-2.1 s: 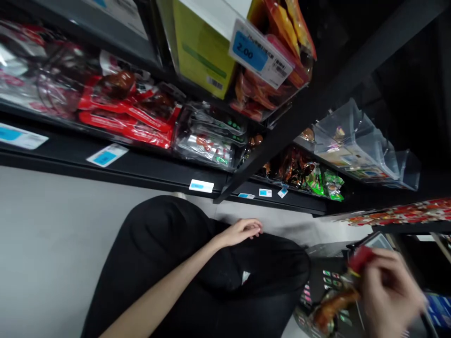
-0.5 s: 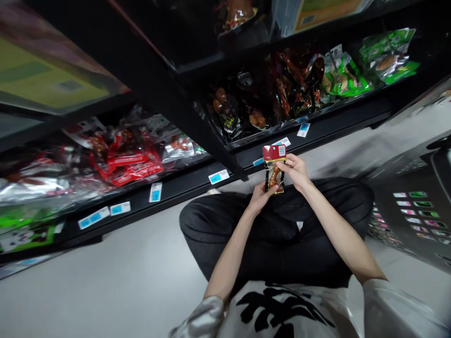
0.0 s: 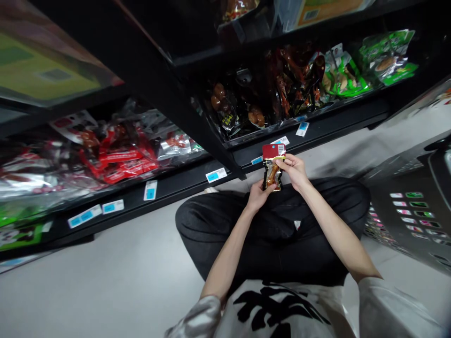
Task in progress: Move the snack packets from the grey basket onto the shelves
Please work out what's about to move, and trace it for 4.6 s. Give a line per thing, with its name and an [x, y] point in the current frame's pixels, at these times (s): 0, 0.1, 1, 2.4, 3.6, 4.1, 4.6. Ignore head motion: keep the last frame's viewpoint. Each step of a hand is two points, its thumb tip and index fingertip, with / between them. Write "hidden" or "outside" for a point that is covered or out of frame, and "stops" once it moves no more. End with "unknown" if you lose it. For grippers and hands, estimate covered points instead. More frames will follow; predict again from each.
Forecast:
red-topped black meat snack packet: [273, 168] [273, 168] [272, 170] [267, 181] [264, 180] stops
left hand: [277, 184]/[276, 180] [278, 185]/[276, 180] [278, 186]/[269, 173] [261, 174]/[262, 175] [252, 171]/[258, 178] stops
right hand: [276, 161]/[277, 157] [276, 160]/[276, 157] [271, 166]/[277, 159] [264, 171]/[269, 168] [263, 169]/[265, 173] stops

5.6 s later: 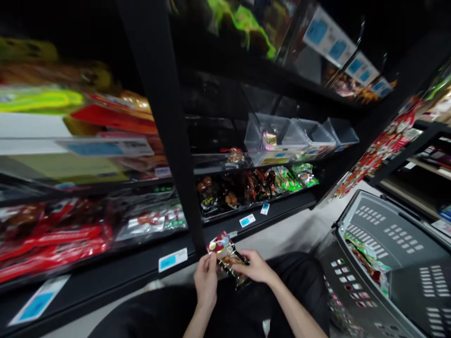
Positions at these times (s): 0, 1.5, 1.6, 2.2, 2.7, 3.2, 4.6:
red-topped black meat snack packet: hidden hidden hidden hidden [369, 270] [380, 255] [230, 265]
left hand: [217, 253]/[216, 254] [230, 254]/[230, 250] [232, 255]/[231, 251] [234, 261]/[232, 262] [237, 260]/[235, 259] [232, 258]/[234, 255] [237, 262]/[239, 262]
right hand: [232, 267]/[232, 264] [281, 247]/[279, 244] [284, 252]/[280, 249] [384, 238]/[379, 241] [367, 250]/[369, 254] [388, 255]/[391, 256] [229, 259]/[223, 246]

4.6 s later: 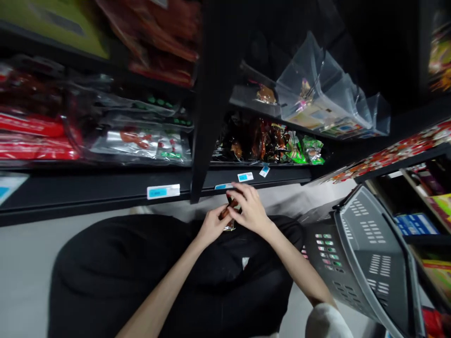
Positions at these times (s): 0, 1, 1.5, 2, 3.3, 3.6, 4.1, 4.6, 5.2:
red-topped black meat snack packet: [228, 213] [237, 214] [235, 215] [234, 215] [235, 207] [233, 204] [237, 204] stops
left hand: [234, 212]/[235, 212] [238, 216]/[233, 222] [237, 217]/[230, 221] [235, 219]/[229, 220] [235, 217]/[232, 213] [232, 207]/[238, 212] [237, 212]/[232, 210] [230, 211]/[226, 210] [234, 213]/[232, 210]
right hand: [230, 209]/[226, 195] [233, 203]/[234, 203] [236, 202]/[237, 201] [236, 202]/[238, 202] [246, 204]/[233, 194] [237, 202]/[234, 200] [235, 199]/[237, 198] [241, 194]/[241, 198] [245, 194]/[246, 194]

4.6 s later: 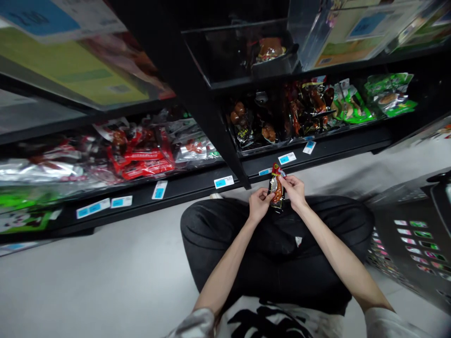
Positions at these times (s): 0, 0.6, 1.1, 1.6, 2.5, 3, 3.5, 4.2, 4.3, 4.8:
red-topped black meat snack packet: [278, 189] [280, 187] [280, 191] [283, 188] [280, 188] [282, 186] [284, 184] stops
left hand: [275, 193]/[271, 193] [278, 195]/[276, 193] [278, 199]/[278, 196] [280, 198]/[280, 196] [283, 204]/[282, 192] [285, 203]/[283, 192] [278, 193]/[279, 193] [276, 194]/[273, 190] stops
right hand: [279, 177]/[282, 180] [284, 176]/[287, 175] [281, 177]/[282, 175] [287, 174]/[288, 172] [285, 174]/[284, 172] [289, 171]/[289, 170] [294, 169]/[294, 167] stops

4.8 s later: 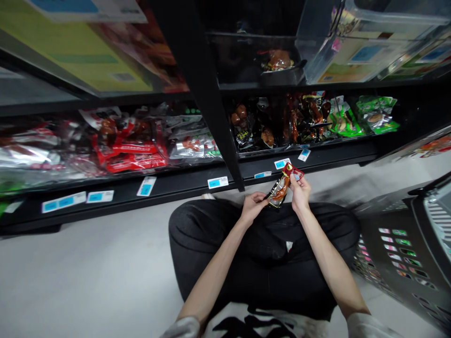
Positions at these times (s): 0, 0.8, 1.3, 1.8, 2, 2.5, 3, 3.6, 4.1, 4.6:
red-topped black meat snack packet: [281, 187] [278, 189] [274, 191] [268, 196] [269, 194] [268, 195] [265, 195] [268, 185] [294, 164] [328, 110]
left hand: [272, 200]/[267, 197] [269, 202]/[268, 194] [278, 208]/[274, 195] [265, 190]/[264, 189] [266, 191]/[265, 189] [263, 189]/[262, 193] [262, 191]/[269, 193] [266, 190]/[270, 196] [269, 194]/[274, 202] [273, 200]/[280, 206]
right hand: [292, 174]/[291, 172] [286, 176]/[286, 173] [278, 179]/[277, 179] [276, 182]/[279, 179] [277, 182]/[281, 177] [276, 183]/[274, 181] [269, 191]/[265, 190] [274, 199]/[272, 196] [307, 174]/[308, 172] [326, 112]/[334, 104]

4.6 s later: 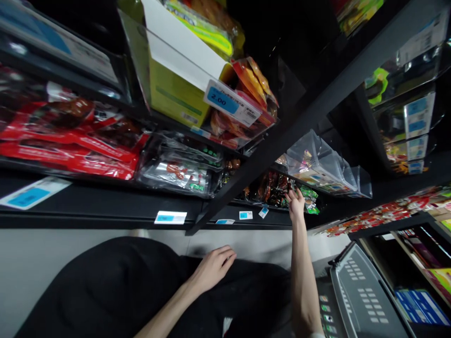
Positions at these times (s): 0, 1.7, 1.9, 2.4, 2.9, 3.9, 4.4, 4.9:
bunch of green and silver snack packets: hidden [330, 319] [330, 319] [330, 319] [331, 304] [333, 254] [232, 234] [224, 244]
left hand: [235, 255]/[238, 265] [209, 276]/[205, 271] [209, 276]/[205, 270] [202, 276]/[206, 274] [198, 278]/[205, 277] [225, 274]/[236, 244] [229, 258]/[228, 236] [222, 249]/[224, 244]
right hand: [290, 192]/[293, 188] [250, 313]/[252, 297] outside [346, 293]/[350, 299] unknown

